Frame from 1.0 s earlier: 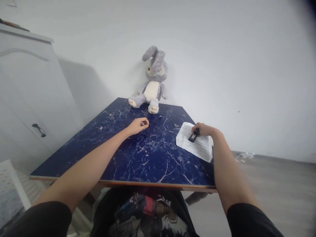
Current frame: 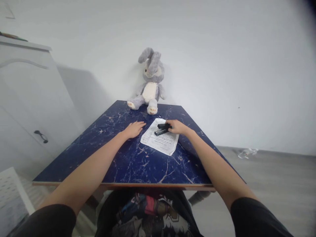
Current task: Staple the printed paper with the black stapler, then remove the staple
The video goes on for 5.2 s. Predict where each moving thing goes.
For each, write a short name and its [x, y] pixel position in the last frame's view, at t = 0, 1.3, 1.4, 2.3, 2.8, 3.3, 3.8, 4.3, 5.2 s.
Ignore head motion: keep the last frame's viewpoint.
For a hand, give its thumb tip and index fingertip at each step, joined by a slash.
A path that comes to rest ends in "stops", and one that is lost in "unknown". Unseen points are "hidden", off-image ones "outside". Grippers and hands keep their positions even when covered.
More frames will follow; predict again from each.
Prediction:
black stapler: [163, 129] [172, 130] [178, 129] [179, 132] stops
printed paper: [160, 138] [152, 142] [152, 142] [151, 142] [150, 145] [148, 147] stops
left hand: [142, 128]/[146, 124] [146, 133]/[151, 131] [147, 132]/[151, 130] [150, 134]/[154, 131] [151, 136]/[156, 133] [151, 144]/[169, 139] [153, 146]/[171, 141] [157, 146]/[168, 143] [158, 148]/[171, 142]
right hand: [169, 130]/[166, 127] [174, 133]/[179, 129] [178, 132]/[184, 128] [181, 137]/[182, 131] [180, 137]/[179, 131] [179, 138]/[177, 131] [177, 137]/[174, 132] [176, 137]/[172, 134] [177, 138]/[177, 135]

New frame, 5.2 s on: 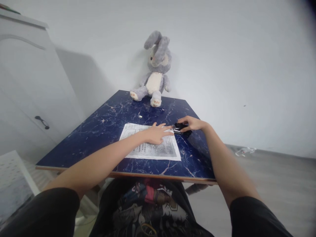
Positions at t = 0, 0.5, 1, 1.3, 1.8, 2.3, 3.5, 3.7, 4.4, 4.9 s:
black stapler: [182, 128] [180, 128] [177, 129] [174, 129] [186, 125] [162, 129] [160, 119] [160, 119] [163, 128] [163, 128]
printed paper: [150, 142] [150, 142] [150, 142] [150, 142] [153, 139] [156, 139] stops
left hand: [160, 140]/[175, 135] [162, 141]/[176, 136] [163, 142]/[175, 135] [166, 143]/[175, 135] [163, 142]/[168, 132] [156, 114]/[158, 117] [146, 110]/[152, 114] [150, 113]/[153, 116] [161, 116]/[159, 111] [164, 123]/[163, 116]
right hand: [181, 132]/[180, 129] [178, 131]/[177, 129] [168, 124]/[169, 127] [165, 124]/[167, 127] [184, 127]/[183, 124] [158, 131]/[158, 127] [169, 121]/[158, 118] [167, 120]/[158, 119] [162, 127]/[161, 118] [165, 120]/[161, 119]

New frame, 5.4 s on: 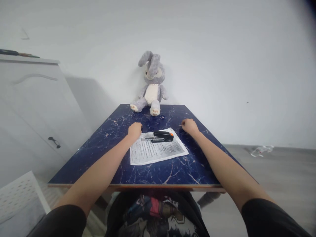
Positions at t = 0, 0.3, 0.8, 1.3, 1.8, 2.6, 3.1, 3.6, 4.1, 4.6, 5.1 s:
black stapler: [162, 136] [162, 136] [161, 137] [164, 132] [163, 132] [164, 134] [162, 137] [195, 129] [166, 130] [162, 131] [163, 138]
printed paper: [157, 147] [157, 147] [157, 147] [157, 147] [157, 147] [157, 147] [159, 150] [198, 140] [171, 139] [163, 143] [160, 145]
left hand: [142, 128]/[141, 128] [145, 127]/[145, 126] [153, 126]/[154, 126] [153, 128]/[154, 127] [155, 134]/[157, 132] [151, 136]/[153, 132] [153, 134]/[153, 128] [154, 129]/[154, 129] [152, 125]/[152, 126] [141, 126]/[147, 125] [153, 134]/[155, 133]
right hand: [182, 126]/[181, 125] [179, 124]/[177, 122] [161, 141]/[158, 135] [164, 135]/[165, 133] [163, 135]/[165, 133] [163, 137]/[164, 134] [166, 142]/[163, 138] [199, 129]/[193, 128] [169, 131]/[161, 125] [171, 131]/[166, 129] [163, 143]/[167, 139]

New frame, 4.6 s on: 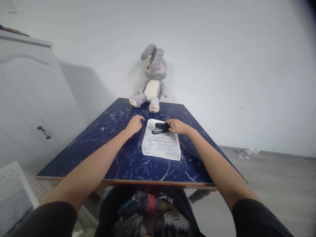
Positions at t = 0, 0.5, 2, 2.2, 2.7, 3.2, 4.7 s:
black stapler: [161, 128] [161, 135] [178, 125] [179, 127] [177, 127] [177, 129] [176, 130]
printed paper: [161, 140] [158, 142] [151, 140] [151, 141] [151, 142] [148, 146] [148, 149]
left hand: [140, 122]/[145, 122] [151, 131]/[153, 130] [145, 125]/[152, 126] [145, 126]/[151, 128] [145, 127]/[151, 130] [157, 141]/[169, 134] [161, 145]/[172, 140]
right hand: [169, 129]/[165, 127] [161, 141]/[166, 137] [179, 127]/[177, 123] [180, 128]/[178, 125] [178, 129]/[176, 127] [178, 130]/[176, 128] [176, 131]/[173, 128]

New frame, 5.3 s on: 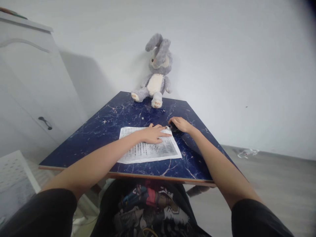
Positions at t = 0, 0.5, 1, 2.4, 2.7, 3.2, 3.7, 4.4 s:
black stapler: [177, 126] [174, 129] [181, 124] [161, 130] [162, 121] [165, 123] [162, 129] [162, 129]
left hand: [162, 141]/[171, 136] [161, 141]/[172, 136] [164, 144]/[168, 135] [149, 111]/[151, 116] [147, 110]/[153, 115] [142, 109]/[142, 109] [161, 114]/[160, 109] [143, 118]/[144, 117]
right hand: [171, 119]/[169, 125] [167, 123]/[169, 126] [181, 127]/[181, 124] [165, 134]/[160, 128] [168, 122]/[160, 119] [165, 127]/[164, 123] [162, 122]/[164, 114] [181, 121]/[182, 120]

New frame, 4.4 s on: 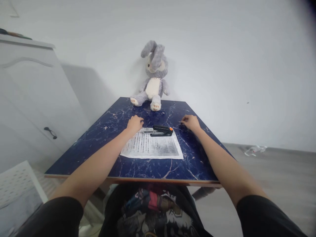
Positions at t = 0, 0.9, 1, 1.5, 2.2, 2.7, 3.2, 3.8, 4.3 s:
black stapler: [162, 131] [161, 131] [160, 131] [165, 128] [165, 128] [167, 129] [160, 133] [196, 131] [185, 126]
printed paper: [153, 144] [153, 144] [153, 144] [153, 144] [153, 144] [153, 144] [159, 141] [194, 136] [185, 133]
left hand: [142, 122]/[143, 120] [146, 121]/[148, 121] [149, 122]/[151, 121] [154, 128]/[157, 126] [157, 131]/[158, 128] [153, 133]/[156, 128] [156, 131]/[156, 124] [157, 127]/[157, 128] [157, 127]/[157, 127]
right hand: [181, 122]/[181, 121] [161, 131]/[158, 126] [160, 134]/[157, 129] [166, 131]/[165, 127] [166, 131]/[164, 127] [165, 131]/[164, 128] [160, 137]/[158, 131] [202, 130]/[195, 131] [187, 127]/[179, 118]

